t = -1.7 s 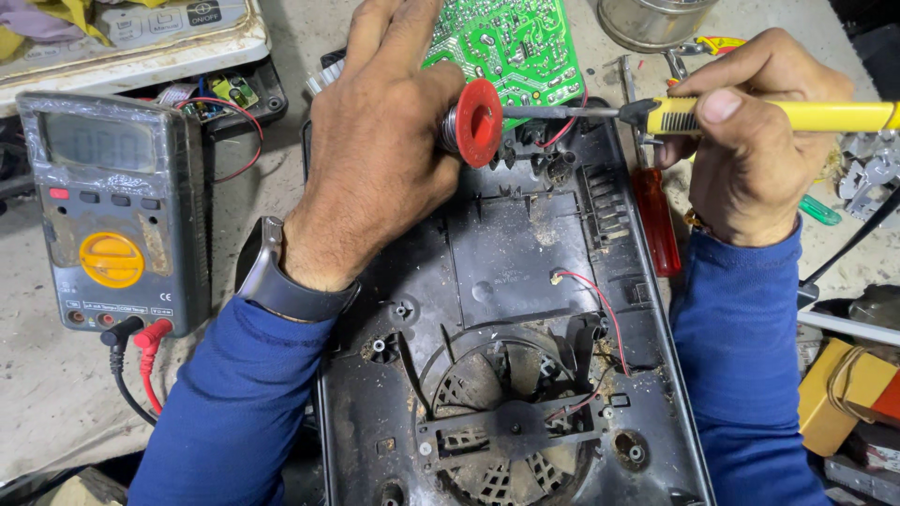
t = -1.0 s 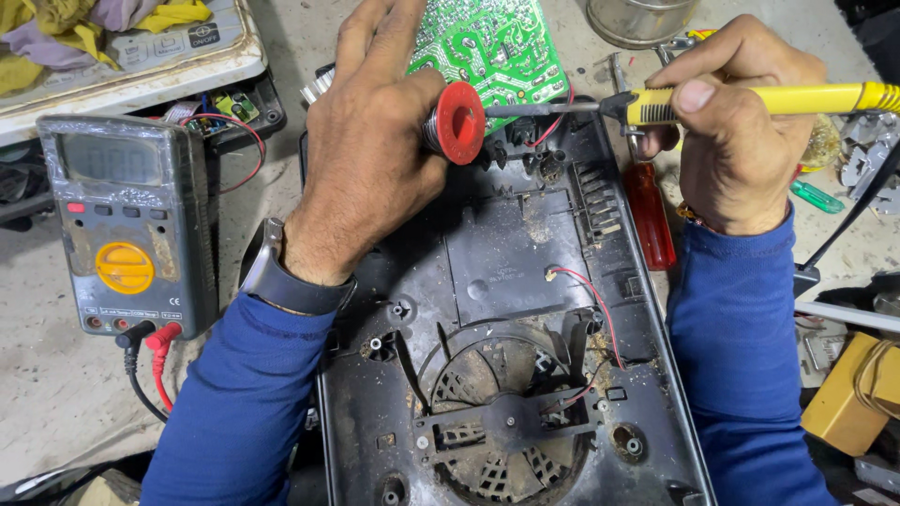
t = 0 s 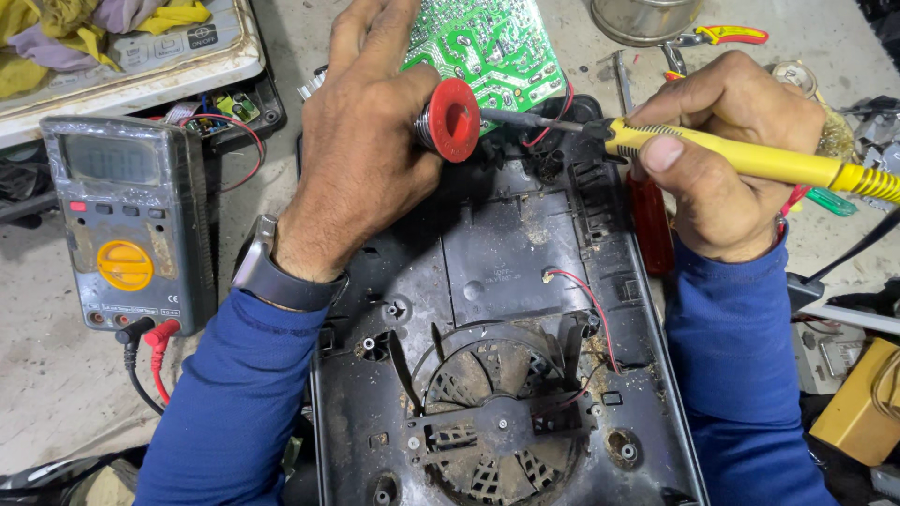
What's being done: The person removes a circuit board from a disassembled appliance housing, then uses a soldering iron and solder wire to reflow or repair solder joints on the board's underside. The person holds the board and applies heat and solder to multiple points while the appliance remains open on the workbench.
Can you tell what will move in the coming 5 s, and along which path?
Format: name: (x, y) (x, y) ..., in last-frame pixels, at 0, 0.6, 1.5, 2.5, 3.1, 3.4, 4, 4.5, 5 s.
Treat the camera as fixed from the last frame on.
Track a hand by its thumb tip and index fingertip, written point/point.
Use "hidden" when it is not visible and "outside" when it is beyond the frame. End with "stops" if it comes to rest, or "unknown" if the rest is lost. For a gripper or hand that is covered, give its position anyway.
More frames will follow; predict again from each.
yellow soldering iron: (675, 145) (664, 155) (594, 223) (648, 190) (613, 208) (595, 217) (598, 219) (591, 224) (583, 238)
red spool of solder wire: (444, 119) (450, 118) (386, 86) (399, 92) stops
green circuit board: (478, 46) (469, 40) (426, 69) (429, 64) (426, 65) (428, 68) (425, 67) (436, 64) (441, 65)
left hand: (432, 133)/(437, 109) (433, 133)/(436, 104) (387, 115)/(386, 75) (389, 130)/(394, 77) (391, 127)/(393, 81) stops
right hand: (663, 140)/(657, 128) (644, 156)/(647, 135) (564, 225)/(593, 193) (639, 159)/(658, 162) (586, 188)/(622, 182) (565, 205)/(603, 185) (569, 202)/(608, 184) (560, 203)/(594, 192) (549, 216)/(575, 207)

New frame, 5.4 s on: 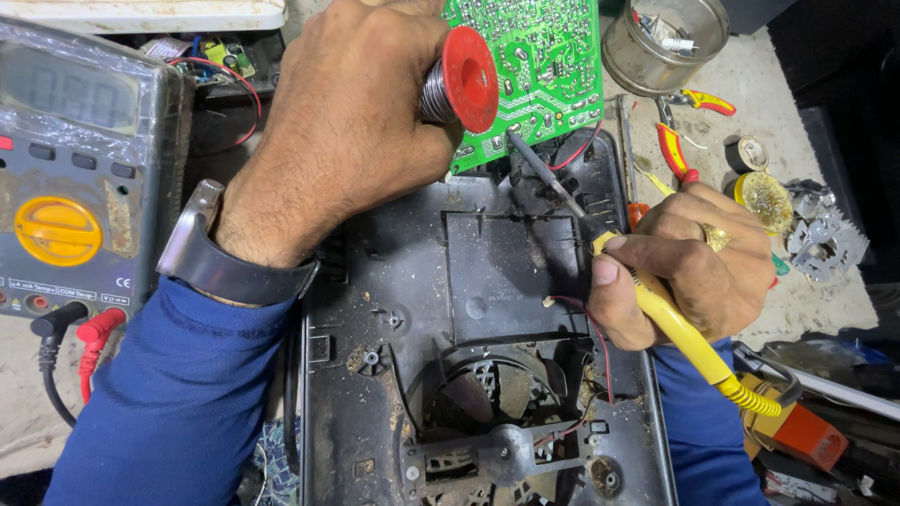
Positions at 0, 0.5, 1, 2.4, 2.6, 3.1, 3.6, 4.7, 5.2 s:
yellow soldering iron: (634, 278) (636, 278) (625, 288) (642, 284) (640, 284) (645, 286) (665, 280) (858, 16) (780, 26)
red spool of solder wire: (460, 82) (460, 83) (464, 87) (454, 88) (459, 88) (460, 90) (452, 83) outside (480, 28)
green circuit board: (520, 66) (519, 69) (521, 70) (523, 67) (527, 67) (530, 65) (535, 61) (540, 54) (541, 38)
left hand: (441, 114)/(466, 75) (437, 119)/(462, 78) (436, 120)/(463, 85) (437, 116)/(457, 81) (444, 120)/(457, 87) (440, 118)/(466, 86) (442, 113)/(463, 75) (496, 6)/outside (481, 62)/(491, 11)
right hand: (602, 251)/(629, 246) (607, 252)/(631, 245) (593, 262)/(613, 257) (612, 255)/(637, 254) (611, 254)/(631, 253) (616, 251)/(638, 253) (638, 249)/(667, 248) outside/(826, 45) outside/(788, 47)

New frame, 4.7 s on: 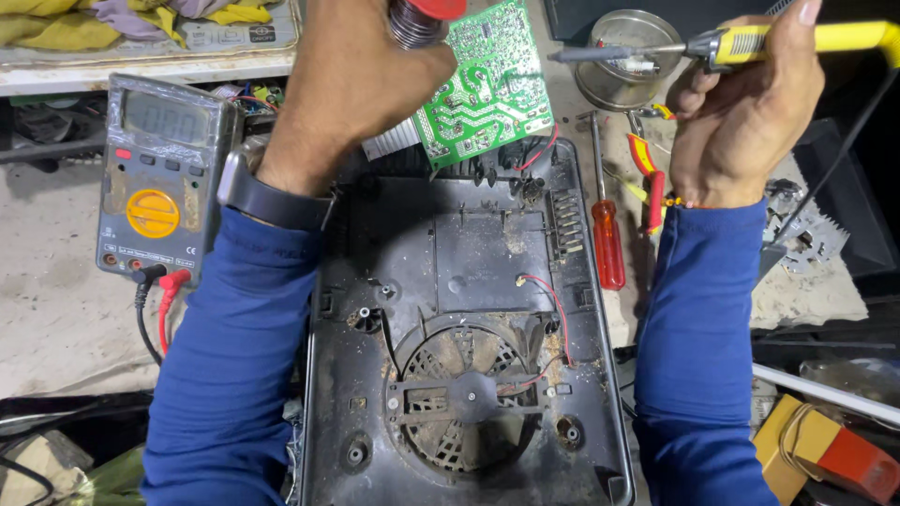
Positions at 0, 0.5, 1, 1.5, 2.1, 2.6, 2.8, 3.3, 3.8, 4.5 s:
yellow soldering iron: (745, 44) (685, 55) (667, 75) (663, 64) (654, 62) (662, 57) (660, 57) (657, 60) stops
red spool of solder wire: (425, 11) (431, 70) (428, 86) (456, 88) (464, 89) (472, 93) (473, 94) (477, 96) (481, 95) (471, 89)
green circuit board: (471, 84) (476, 74) (474, 90) (480, 88) (480, 88) (490, 84) (488, 84) (483, 86) stops
left hand: (434, 54)/outside (434, 94)/(437, 58) (436, 108)/(450, 66) (446, 113)/(457, 80) (446, 115)/(458, 85) (460, 117)/(460, 91) (462, 117)/(462, 91) (458, 121)/(461, 95) (454, 120)/(455, 98) (451, 118)/(452, 94)
right hand: (816, 28)/(729, 67) (748, 24)/(698, 72) (712, 41)/(675, 87) (703, 36)/(673, 68) (676, 32)/(664, 74) (672, 24)/(662, 77) (670, 28)/(662, 81) (668, 30)/(663, 77) (670, 36)/(663, 79) (669, 37)/(662, 83)

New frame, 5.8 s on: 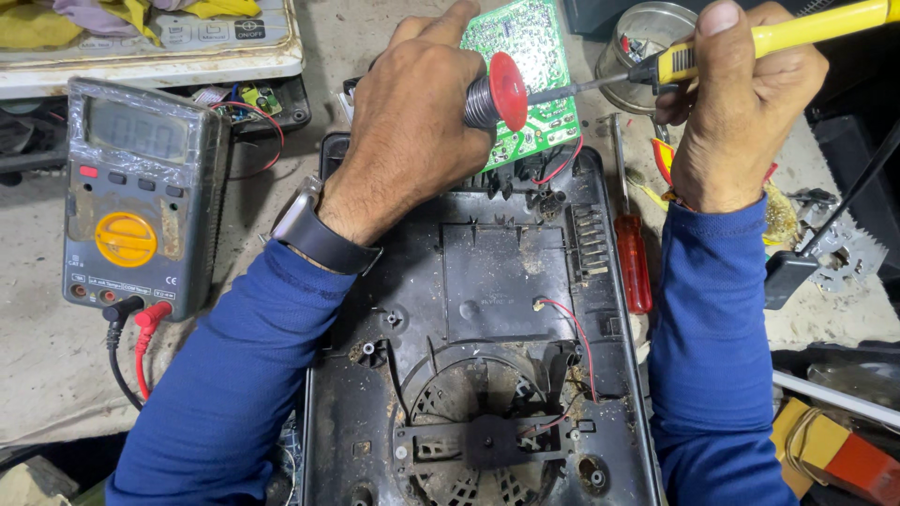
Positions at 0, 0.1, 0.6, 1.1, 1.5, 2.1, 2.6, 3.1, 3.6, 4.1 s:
yellow soldering iron: (706, 56) (706, 57) (702, 58) (703, 56) (702, 58) (702, 71) (772, 59) outside (815, 192) hidden
red spool of solder wire: (496, 94) (497, 93) (489, 82) (484, 85) (480, 85) (479, 84) (428, 52) (390, 57) (424, 97) (539, 104)
green circuit board: (503, 84) (504, 85) (501, 88) (502, 87) (501, 88) (501, 86) (498, 97) (496, 89) (492, 109) (470, 63)
round yellow flux tin: (776, 219) (776, 219) (776, 219) (776, 219) (776, 219) (776, 219) (776, 219) (776, 219) (749, 205) hidden
left hand: (471, 129)/(472, 99) (473, 127)/(475, 96) (479, 115)/(492, 77) (469, 119)/(474, 86) (481, 115)/(477, 86) (473, 113)/(481, 78) (469, 86)/(456, 68) (458, 102)/(468, 89) (461, 106)/(454, 86) (541, 138)/(535, 65)
right hand: (727, 25)/(700, 77) (724, 26)/(698, 78) (721, 28)/(694, 74) (726, 32)/(700, 77) (730, 35)/(707, 83) (731, 37)/(715, 90) (842, 47)/(813, 59) (899, 194)/outside (715, 206)/(832, 170) unknown

